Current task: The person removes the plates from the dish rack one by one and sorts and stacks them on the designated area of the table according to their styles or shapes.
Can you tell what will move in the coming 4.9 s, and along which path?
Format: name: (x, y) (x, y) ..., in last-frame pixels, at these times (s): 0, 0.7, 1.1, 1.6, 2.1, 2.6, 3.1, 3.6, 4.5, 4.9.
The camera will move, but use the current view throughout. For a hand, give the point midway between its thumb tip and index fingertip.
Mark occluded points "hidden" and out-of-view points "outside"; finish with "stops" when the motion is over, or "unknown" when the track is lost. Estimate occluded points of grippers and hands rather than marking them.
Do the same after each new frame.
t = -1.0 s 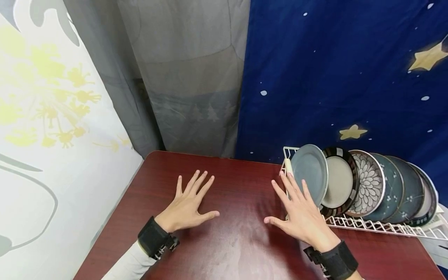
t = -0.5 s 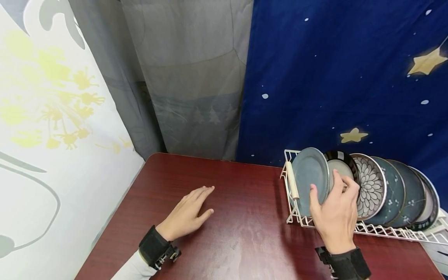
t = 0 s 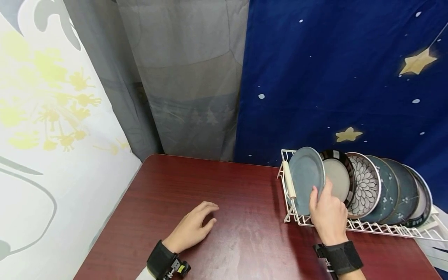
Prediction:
light blue plate: (306, 180) (309, 177) (317, 166) (326, 164) (309, 170) (288, 174) (275, 177) (262, 181) (247, 182) (229, 176)
left hand: (222, 214) (225, 220) (223, 220) (225, 219) (226, 215) (225, 208) (227, 181) (235, 174) (225, 177) (209, 174)
right hand: (323, 184) (327, 183) (341, 172) (355, 170) (341, 176) (320, 178) (307, 179) (295, 181) (281, 181) (285, 180)

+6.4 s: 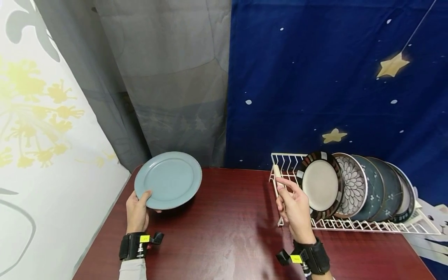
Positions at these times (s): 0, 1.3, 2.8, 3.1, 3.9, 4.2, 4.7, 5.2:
light blue plate: (168, 180) (160, 188) (161, 193) stops
left hand: (151, 186) (145, 192) (143, 200) (139, 200) (169, 183) (182, 183) (185, 184) (188, 185)
right hand: (282, 183) (286, 182) (283, 185) (285, 185) (340, 177) (344, 179) (339, 183) (341, 185)

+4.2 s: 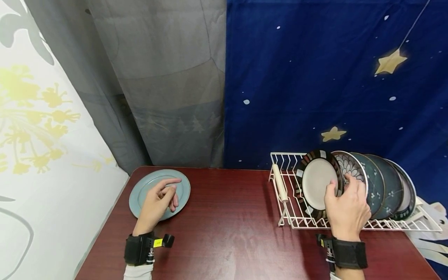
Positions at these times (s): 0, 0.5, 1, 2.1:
cream plate with dark striped rim: (319, 184) (317, 184) (319, 184) (329, 176)
left hand: (181, 184) (184, 185) (187, 186) (190, 187)
right hand: (344, 178) (339, 182) (341, 183) (355, 184)

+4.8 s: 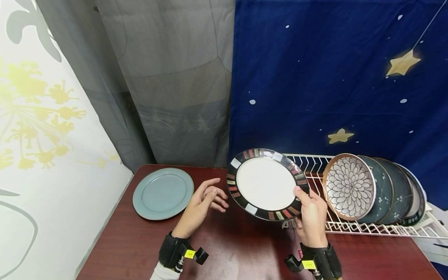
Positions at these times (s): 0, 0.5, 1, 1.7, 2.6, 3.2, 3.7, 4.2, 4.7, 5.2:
cream plate with dark striped rim: (267, 184) (256, 189) (252, 191) (242, 189) (199, 176) (185, 178) (172, 180) (166, 185) stops
left hand: (221, 184) (226, 186) (227, 190) (216, 188) (177, 180) (166, 184) (153, 186) (148, 193) stops
right hand: (299, 188) (289, 191) (284, 192) (276, 192) (288, 187) (293, 186) (299, 186) (305, 185) stops

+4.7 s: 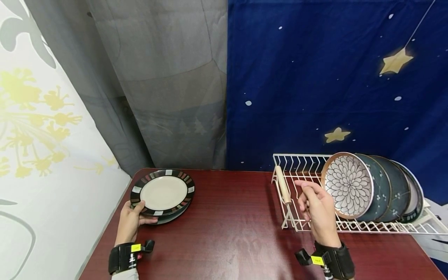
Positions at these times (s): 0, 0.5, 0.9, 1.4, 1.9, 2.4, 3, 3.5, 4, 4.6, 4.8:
white floral plate with brown rim: (348, 185) (348, 185) (348, 185) (348, 185) (348, 185) (348, 185) (348, 185) (348, 185) (348, 185) (354, 185) (360, 182)
left hand: (146, 200) (145, 200) (145, 201) (139, 202) (137, 203) (136, 203) (158, 187) (179, 185) (189, 188) (193, 190) (195, 191)
right hand: (303, 184) (301, 184) (298, 185) (295, 187) (298, 186) (325, 181) (372, 183) (376, 191) (375, 192) (383, 194) (389, 194)

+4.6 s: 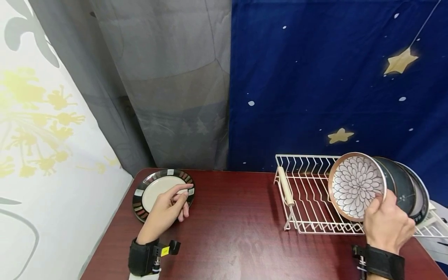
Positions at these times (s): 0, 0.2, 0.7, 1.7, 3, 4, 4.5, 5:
white floral plate with brown rim: (358, 187) (364, 184) (352, 183) (332, 179) (293, 183) (266, 190) (255, 191) (249, 193)
left hand: (195, 190) (197, 191) (199, 193) (207, 194) (211, 193) (230, 189) (231, 191) (227, 194)
right hand: (388, 196) (394, 196) (384, 195) (358, 194) (321, 192) (294, 194) (285, 194) (279, 196)

